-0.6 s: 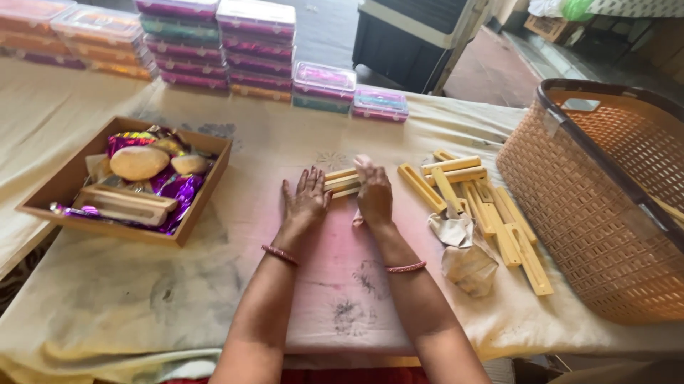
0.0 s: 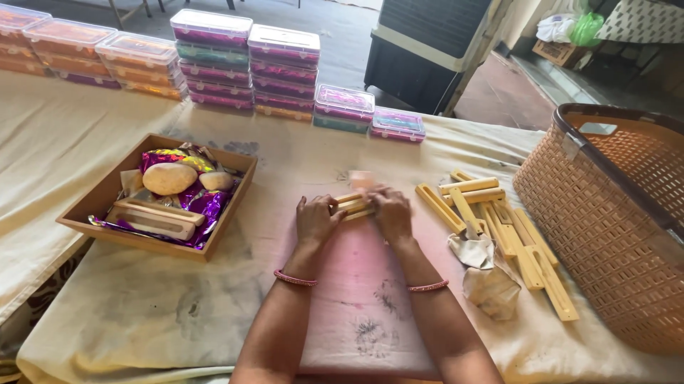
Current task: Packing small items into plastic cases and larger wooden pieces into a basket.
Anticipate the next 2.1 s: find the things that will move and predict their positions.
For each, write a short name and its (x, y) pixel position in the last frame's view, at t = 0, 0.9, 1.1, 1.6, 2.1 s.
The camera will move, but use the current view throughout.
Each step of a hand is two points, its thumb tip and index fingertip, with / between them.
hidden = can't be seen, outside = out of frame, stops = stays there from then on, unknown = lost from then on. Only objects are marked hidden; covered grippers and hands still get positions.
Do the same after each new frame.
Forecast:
pale pink cloth: (362, 181) (334, 190) (361, 186) (347, 189) (344, 190)
left hand: (345, 212)/(336, 204) (352, 213)/(338, 202) (342, 209)/(340, 201) (352, 215)/(340, 200) (353, 215)/(335, 180)
right hand: (369, 199)/(369, 196) (346, 209)/(342, 203) (376, 194)/(371, 188) (362, 202)/(355, 197) (353, 208)/(346, 204)

